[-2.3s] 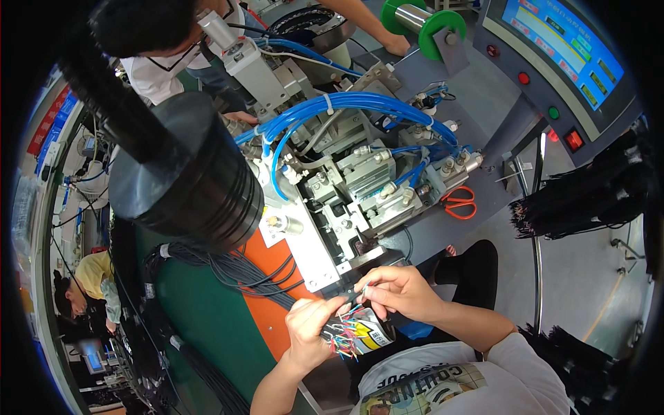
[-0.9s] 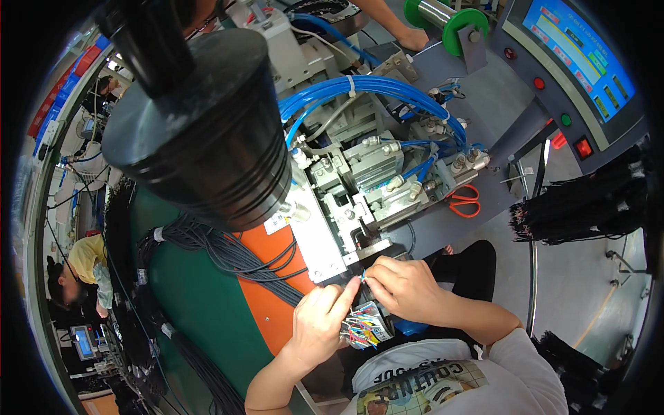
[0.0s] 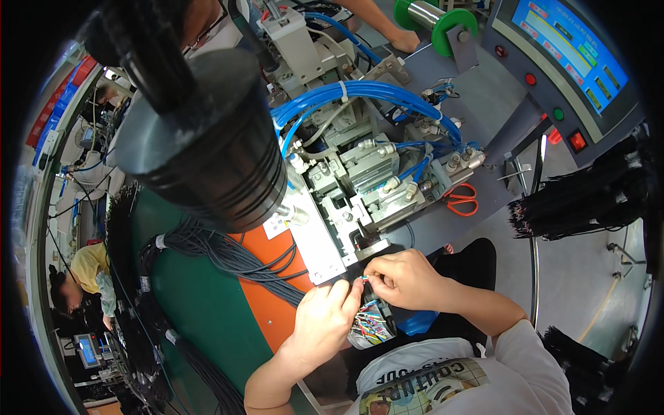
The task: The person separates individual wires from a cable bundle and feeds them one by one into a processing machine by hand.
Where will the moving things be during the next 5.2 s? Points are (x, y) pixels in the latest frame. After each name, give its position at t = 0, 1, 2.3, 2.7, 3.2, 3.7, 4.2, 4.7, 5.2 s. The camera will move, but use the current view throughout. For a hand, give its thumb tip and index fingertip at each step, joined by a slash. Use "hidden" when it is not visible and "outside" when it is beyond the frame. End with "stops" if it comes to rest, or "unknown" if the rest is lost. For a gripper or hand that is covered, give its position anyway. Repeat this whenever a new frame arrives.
left hand: (348, 310)/(359, 281) (335, 316)/(327, 304) (363, 324)/(351, 305) (357, 322)/(355, 286) (353, 316)/(362, 284) (349, 309)/(360, 282) (326, 314)/(327, 299) (332, 313)/(324, 296) (350, 312)/(342, 306)
right hand: (373, 279)/(373, 273) (355, 314)/(345, 302) (367, 295)/(356, 293) (371, 286)/(378, 284) (372, 286)/(373, 279) (372, 279)/(370, 273) (363, 281)/(369, 280) (359, 318)/(346, 299) (363, 305)/(351, 288)

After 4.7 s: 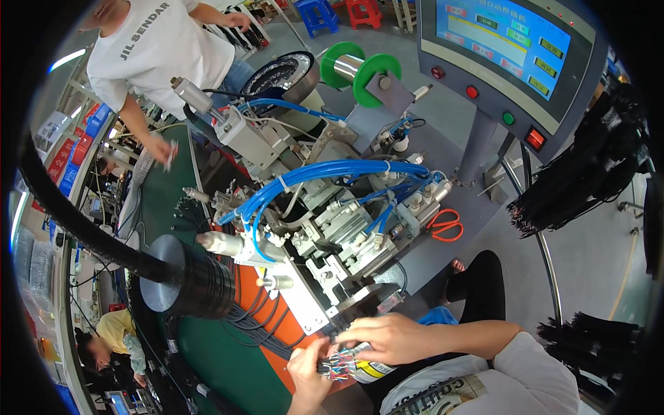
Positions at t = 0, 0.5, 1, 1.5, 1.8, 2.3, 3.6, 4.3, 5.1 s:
left hand: (338, 354)/(327, 340) (350, 352)/(341, 348) (358, 349)/(347, 344) (360, 356)/(349, 327) (359, 357)/(352, 328) (353, 352)/(356, 326) (346, 353)/(334, 350) (354, 344)/(345, 337) (358, 343)/(351, 340)
right hand: (358, 356)/(342, 341) (357, 345)/(345, 332) (361, 334)/(348, 335) (365, 326)/(372, 322) (367, 325)/(370, 320) (365, 326)/(367, 320) (357, 344)/(344, 329) (360, 338)/(351, 326) (363, 331)/(357, 326)

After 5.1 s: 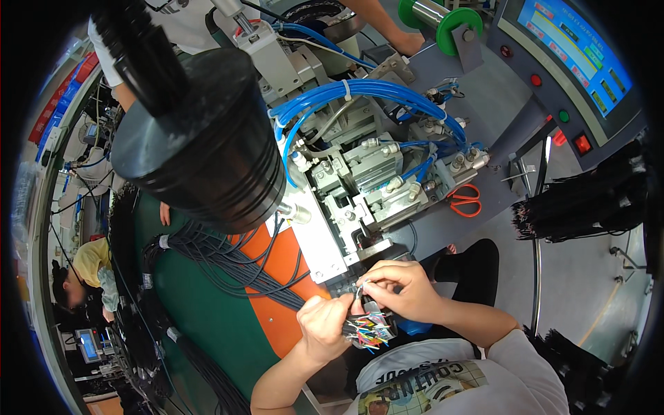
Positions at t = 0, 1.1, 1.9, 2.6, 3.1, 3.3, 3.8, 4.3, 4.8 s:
left hand: (359, 303)/(354, 297) (356, 321)/(358, 284) (350, 311)/(359, 281) (332, 318)/(332, 292) (347, 317)/(345, 304) (357, 310)/(353, 301) (357, 315)/(351, 302) (356, 310)/(353, 291) (357, 319)/(359, 283)
right hand: (368, 289)/(362, 283) (372, 283)/(373, 278) (372, 281)/(373, 273) (376, 319)/(358, 308) (364, 305)/(358, 295) (371, 297)/(359, 293) (375, 285)/(355, 286) (370, 287)/(379, 285) (374, 285)/(375, 278)

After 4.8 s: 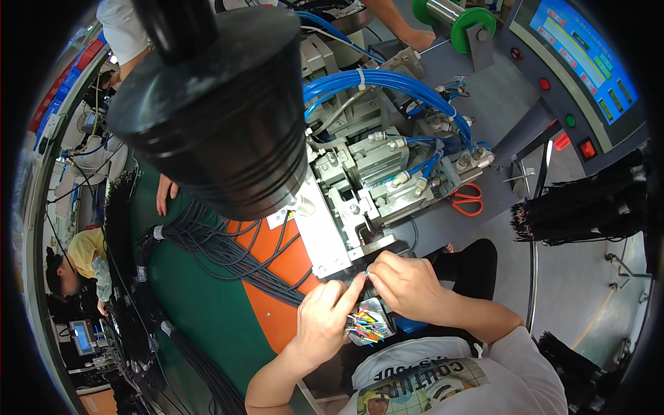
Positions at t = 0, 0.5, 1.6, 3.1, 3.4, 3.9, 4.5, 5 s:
left hand: (356, 315)/(359, 278) (355, 319)/(358, 281) (333, 308)/(344, 285) (359, 309)/(356, 299) (361, 313)/(355, 306) (351, 314)/(358, 282) (355, 310)/(365, 279) (343, 308)/(356, 281)
right hand: (374, 281)/(376, 274) (372, 281)/(374, 275) (367, 273)/(370, 270) (360, 302)/(361, 291) (368, 293)/(357, 290) (375, 281)/(379, 276) (374, 281)/(378, 274) (372, 272)/(373, 268)

